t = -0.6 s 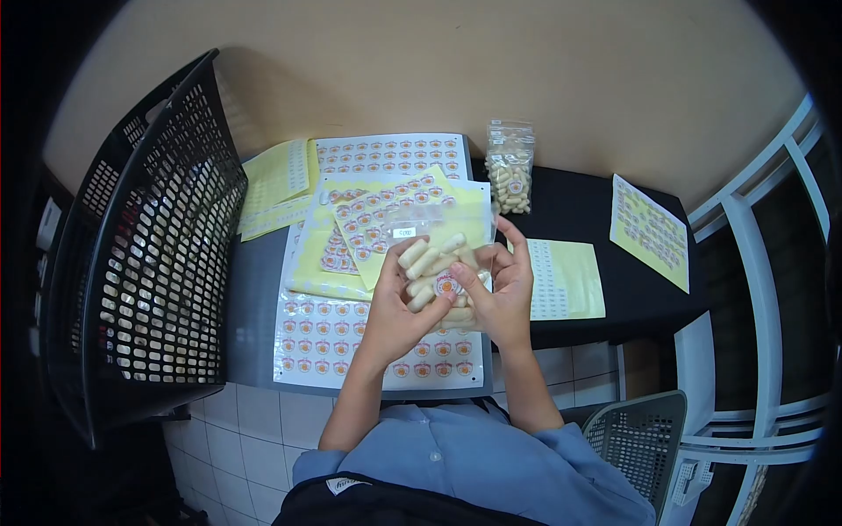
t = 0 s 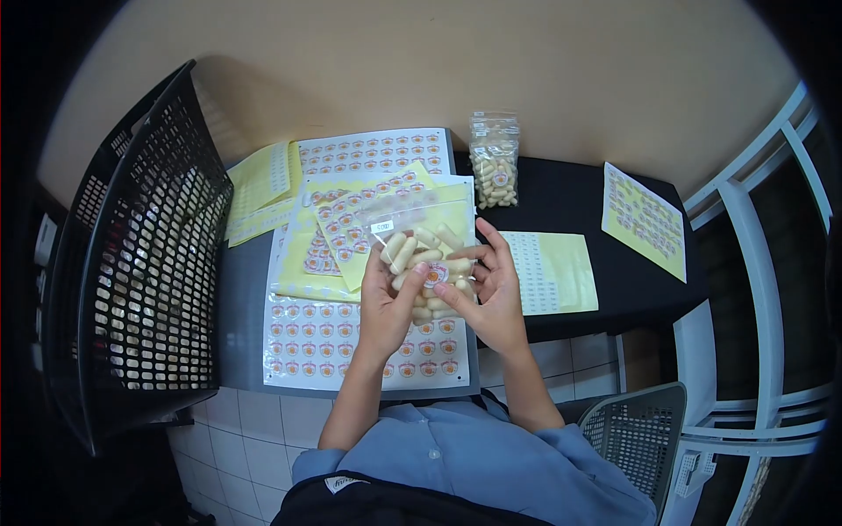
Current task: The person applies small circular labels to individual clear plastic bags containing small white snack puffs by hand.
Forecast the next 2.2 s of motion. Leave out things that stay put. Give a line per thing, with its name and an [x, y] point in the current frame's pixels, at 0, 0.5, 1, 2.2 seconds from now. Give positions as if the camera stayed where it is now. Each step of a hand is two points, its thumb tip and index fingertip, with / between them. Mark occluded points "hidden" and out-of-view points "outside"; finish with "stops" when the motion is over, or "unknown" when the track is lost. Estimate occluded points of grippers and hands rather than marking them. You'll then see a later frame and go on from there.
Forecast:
clear plastic bag of white snack puffs: [422, 260] [526, 241] [523, 185] [510, 189]
yellow sheet of small white labels: [545, 272] [545, 272] [545, 272] [580, 298]
left hand: [423, 266]/[410, 236] [449, 276]/[411, 227] [403, 271]/[383, 239] [375, 274]/[363, 244]
right hand: [440, 287]/[480, 224] [490, 275]/[488, 256] [511, 202]/[513, 200] [605, 312]/[624, 315]

